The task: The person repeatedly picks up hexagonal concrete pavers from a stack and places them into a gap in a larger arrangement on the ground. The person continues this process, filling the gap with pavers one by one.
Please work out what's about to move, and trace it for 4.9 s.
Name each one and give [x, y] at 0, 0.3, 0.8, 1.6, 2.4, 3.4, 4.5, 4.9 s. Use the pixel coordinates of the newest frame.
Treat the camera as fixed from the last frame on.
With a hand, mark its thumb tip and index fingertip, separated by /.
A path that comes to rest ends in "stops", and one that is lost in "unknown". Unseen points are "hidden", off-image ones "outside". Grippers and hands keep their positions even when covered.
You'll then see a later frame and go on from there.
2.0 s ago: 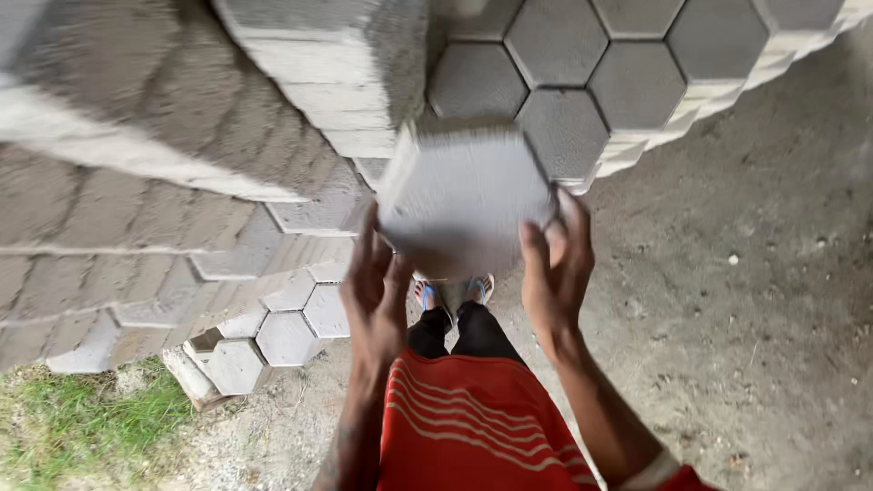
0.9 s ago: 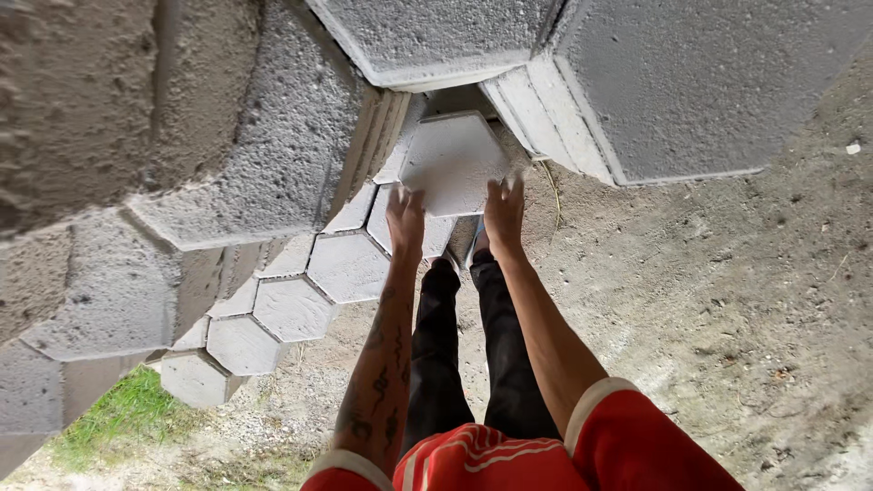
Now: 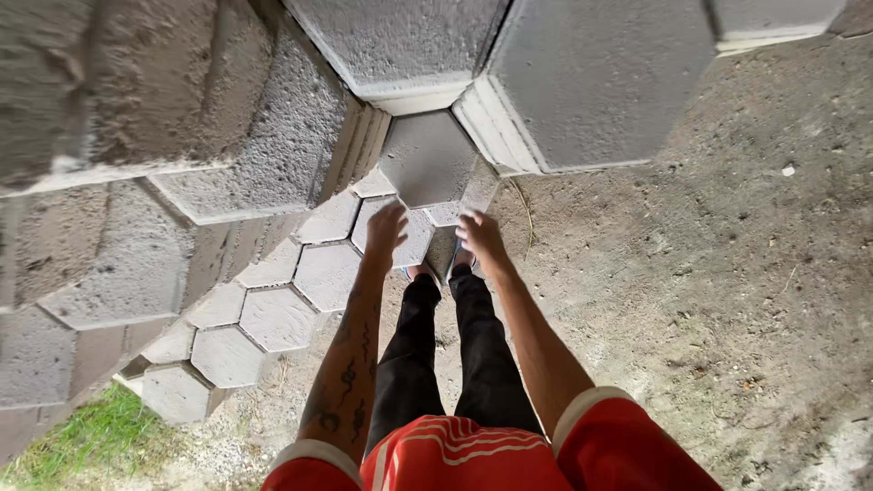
gray hexagonal concrete paver: hidden hidden hidden hidden hidden hidden [450, 277] [438, 181]
left hand: [407, 207]/[401, 203] [398, 267]/[400, 256] outside unknown
right hand: [460, 213]/[467, 209] [462, 269]/[465, 258] [337, 401]/[355, 322] unknown

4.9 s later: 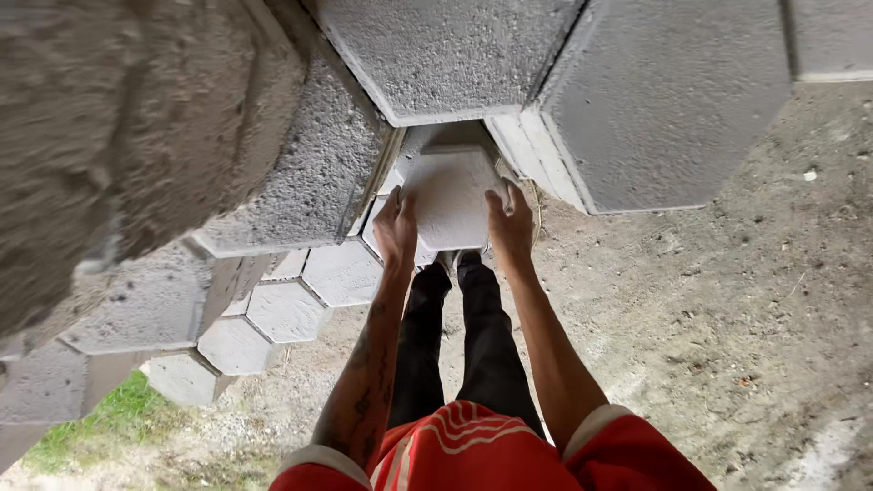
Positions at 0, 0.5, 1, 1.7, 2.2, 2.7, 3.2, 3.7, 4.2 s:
gray hexagonal concrete paver: [452, 198] [446, 182] [447, 169] [445, 153] stops
left hand: [413, 194]/[403, 182] [417, 186]/[420, 182] [412, 203]/[420, 198] [411, 243]/[405, 230] outside unknown
right hand: [485, 189]/[499, 176] [490, 178]/[496, 183] [496, 192]/[484, 198] [481, 241]/[486, 227] unknown

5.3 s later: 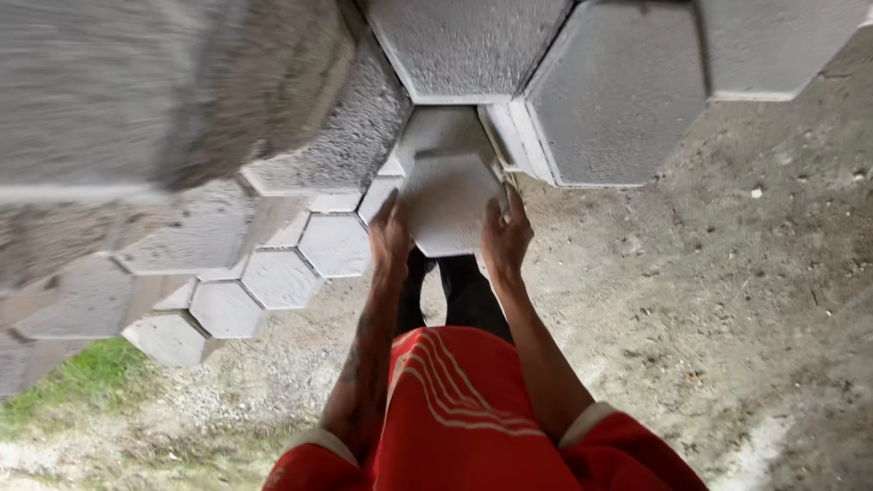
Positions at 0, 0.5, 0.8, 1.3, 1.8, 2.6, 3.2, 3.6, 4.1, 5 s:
gray hexagonal concrete paver: [452, 205] [447, 178] [443, 170] [442, 159] [442, 161] [442, 161] [442, 161] [442, 161] hidden hidden
gray hexagonal concrete paver: hidden hidden hidden hidden outside [146, 91] [187, 76] [180, 92] [405, 338] [460, 216]
left hand: [404, 198]/[398, 184] [415, 195]/[421, 194] [407, 188]/[413, 182] [406, 185]/[396, 168] [375, 276]/[382, 250] outside [6, 325]/outside [66, 327]/[6, 262] [319, 399]/[278, 335] [424, 244]/[416, 228]
right hand: [490, 200]/[502, 182] [479, 196]/[488, 181] [481, 187]/[485, 171] [478, 186]/[486, 177] [470, 244]/[492, 214] outside/[244, 401] outside outside [477, 385]/[519, 317] [496, 239]/[521, 221]

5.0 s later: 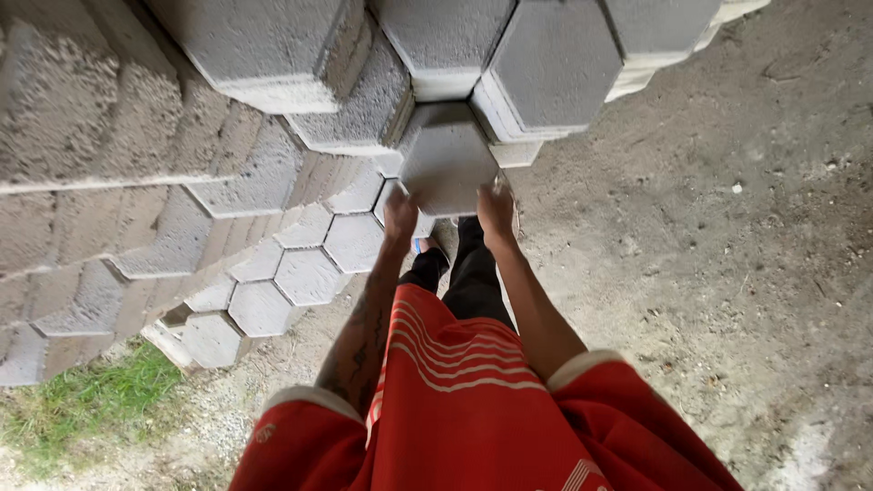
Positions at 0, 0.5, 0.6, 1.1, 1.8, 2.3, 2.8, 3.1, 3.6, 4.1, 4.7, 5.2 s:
gray hexagonal concrete paver: [449, 166] [446, 142] [446, 138] [409, 163] [409, 163] [409, 163] [409, 163] [409, 163] [409, 163] [409, 163] hidden hidden
gray hexagonal concrete paver: [252, 27] [252, 27] [252, 27] [252, 27] [276, 31] [280, 34] [295, 70] [340, 110] [457, 198] [454, 166] [449, 141] [427, 165]
left hand: [422, 186]/[416, 182] [420, 169]/[420, 175] [418, 172]/[419, 174] [325, 168]/[330, 152] [246, 124]/[211, 116] [264, 106]/[169, 103] [282, 147]/[199, 103] [313, 173]/[245, 139] [433, 216]/[398, 187] [427, 188]/[401, 169] [408, 182]/[404, 167] [365, 169]/[369, 160]
right hand: [479, 183]/[500, 176] [477, 164]/[489, 160] [479, 166]/[483, 164] [394, 62]/[408, 51] [341, 110]/[351, 120] outside [353, 47]/outside [395, 93]/[417, 42] [504, 179]/[509, 166] [493, 168]/[514, 162] [489, 154]/[494, 156] [396, 108]/[431, 71]

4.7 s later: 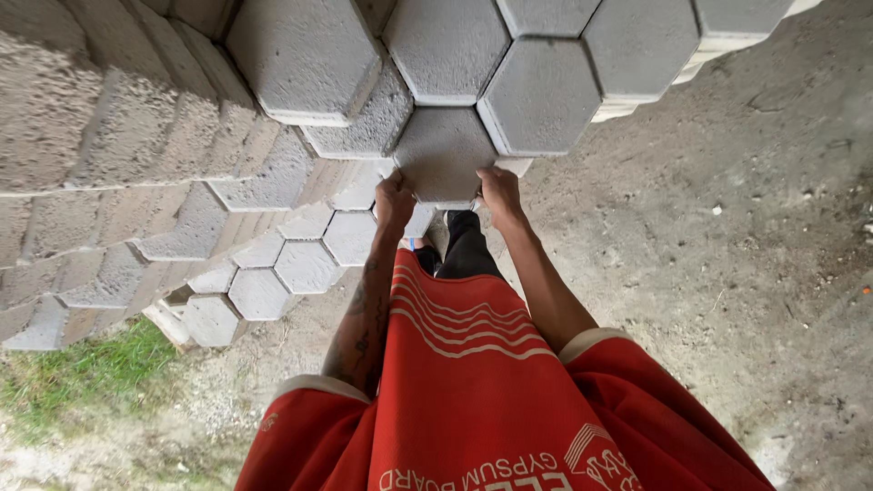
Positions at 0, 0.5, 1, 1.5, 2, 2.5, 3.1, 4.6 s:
gray hexagonal concrete paver: [445, 154] [424, 175] [424, 175] [424, 175] [424, 175] [424, 175] [424, 175] hidden
gray hexagonal concrete paver: [303, 57] [303, 57] [302, 63] [330, 122] [328, 133] [430, 208] [457, 183] [430, 192]
left hand: [406, 188]/[404, 173] [368, 178]/[372, 169] [287, 212]/[290, 193] [299, 168]/[270, 148] [303, 175]/[273, 156] [393, 216]/[370, 193] [416, 209]/[423, 211] [379, 274]/[370, 258]
right hand: [479, 169]/[484, 170] [398, 134]/[429, 101] [365, 76]/[372, 69] [386, 140]/[393, 122] [350, 116]/[378, 79] [471, 204]/[494, 181] [488, 203]/[491, 203] [475, 267]/[472, 256]

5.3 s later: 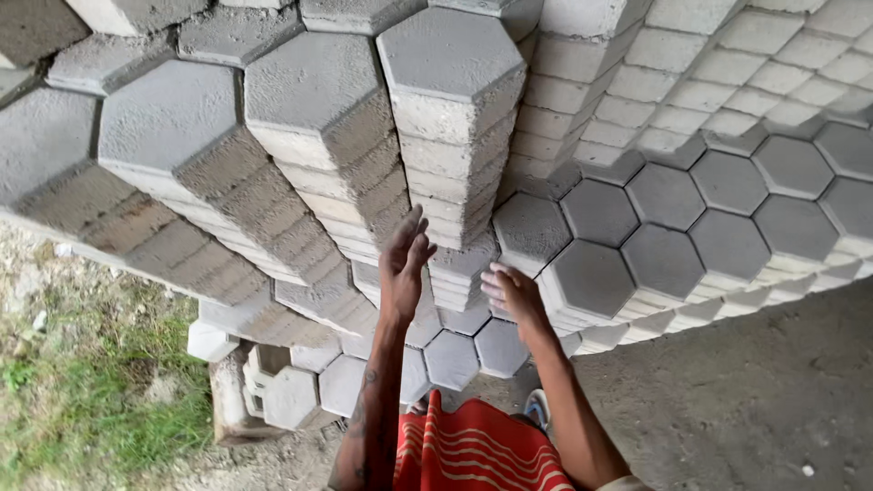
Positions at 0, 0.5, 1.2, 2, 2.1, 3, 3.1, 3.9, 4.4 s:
gray hexagonal concrete paver: [449, 52] [438, 62] [442, 56] [455, 94] [453, 101] [489, 167] [490, 190] [497, 377] [499, 325]
left hand: [424, 235]/[419, 210] [423, 164]/[395, 118] [419, 160]/[401, 119] [437, 130]/[400, 125] [439, 120]/[407, 130] [443, 223]/[416, 195] [444, 247]/[419, 217] [475, 376]/[467, 367] [479, 323]/[473, 313]
right hand: [496, 271]/[493, 264] [509, 128]/[530, 113] [478, 55]/[517, 35] [508, 57]/[518, 59] [504, 60]/[513, 62] [531, 184]/[560, 138] [535, 211]/[562, 171] [511, 381]/[526, 387] [512, 333]/[526, 329]

